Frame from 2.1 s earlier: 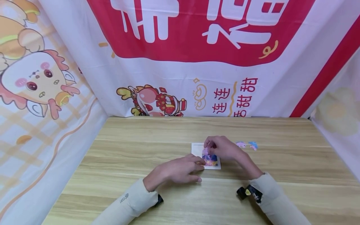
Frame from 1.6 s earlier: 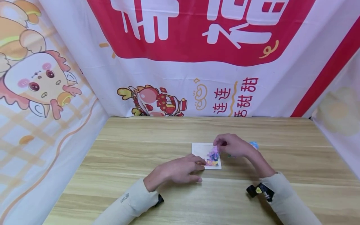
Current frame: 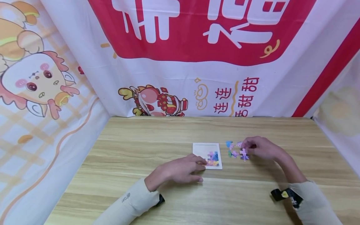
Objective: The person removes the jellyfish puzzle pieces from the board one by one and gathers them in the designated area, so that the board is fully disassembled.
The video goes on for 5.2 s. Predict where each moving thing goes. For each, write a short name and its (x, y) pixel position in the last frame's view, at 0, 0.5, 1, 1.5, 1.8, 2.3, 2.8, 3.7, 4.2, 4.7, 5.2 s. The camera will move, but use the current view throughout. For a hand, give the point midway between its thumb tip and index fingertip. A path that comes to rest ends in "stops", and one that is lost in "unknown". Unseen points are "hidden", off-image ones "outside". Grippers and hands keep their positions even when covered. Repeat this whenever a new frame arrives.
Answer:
pink and blue edge puzzle piece: (213, 156) (213, 156) (213, 156) (213, 156) (213, 156) (213, 155) (213, 155) (215, 154) (229, 154) (238, 154) (247, 154)
right hand: (241, 150) (242, 151) (236, 150) (221, 150) (216, 151) (211, 154) (211, 155) (214, 150) (226, 150) (235, 150) (243, 149)

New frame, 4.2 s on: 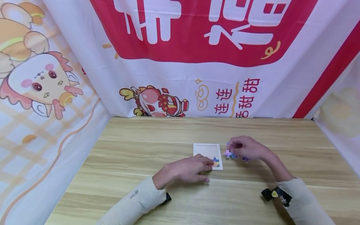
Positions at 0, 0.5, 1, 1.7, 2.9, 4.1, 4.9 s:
pink and blue edge puzzle piece: (230, 154) (239, 154) (248, 155) (256, 155) (260, 156) hidden (261, 156)
right hand: (227, 150) (236, 150) (244, 150) (252, 151) (257, 152) (217, 154) (198, 160)

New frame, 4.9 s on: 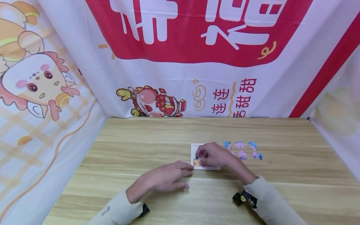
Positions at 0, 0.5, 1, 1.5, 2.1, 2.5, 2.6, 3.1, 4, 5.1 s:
yellow corner puzzle piece: (196, 162) (197, 162) (197, 162) (196, 161) (197, 161) (202, 162) (204, 163) (216, 162) (235, 163) (233, 165)
right hand: (196, 160) (196, 162) (196, 161) (195, 159) (195, 158) (200, 158) (201, 159) (214, 157) (231, 159) (228, 162)

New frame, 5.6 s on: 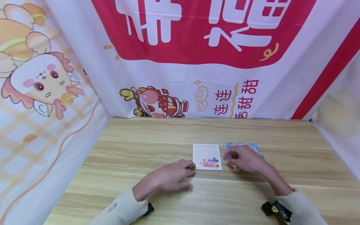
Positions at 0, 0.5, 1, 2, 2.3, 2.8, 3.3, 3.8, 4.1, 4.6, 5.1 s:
orange and pink edge puzzle piece: (207, 163) (207, 163) (207, 162) (206, 163) (206, 163) (206, 163) (214, 164) (224, 164) (232, 164) (242, 166) (247, 167)
left hand: (192, 178) (195, 178) (200, 178) stops
right hand: (223, 159) (213, 157) (206, 160) (204, 163) (204, 162) (204, 159) (211, 159) (221, 159) (228, 159) (238, 162) (243, 163)

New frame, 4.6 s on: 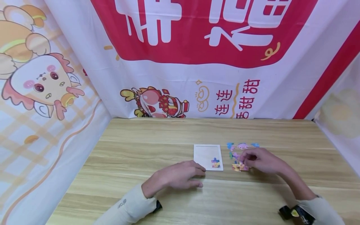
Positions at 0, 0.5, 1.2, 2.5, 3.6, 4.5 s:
right hand: (239, 163) (244, 164) (244, 164) (227, 160) (213, 161) (213, 159)

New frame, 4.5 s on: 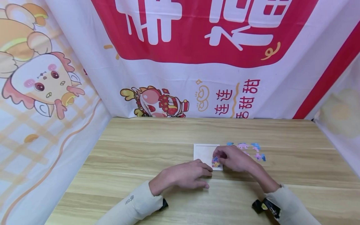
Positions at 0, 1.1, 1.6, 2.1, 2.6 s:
blue, pink and yellow corner puzzle piece: (216, 162) (232, 163) (245, 164) (255, 166) hidden
right hand: (213, 159) (228, 158) (241, 159) (251, 161) unknown

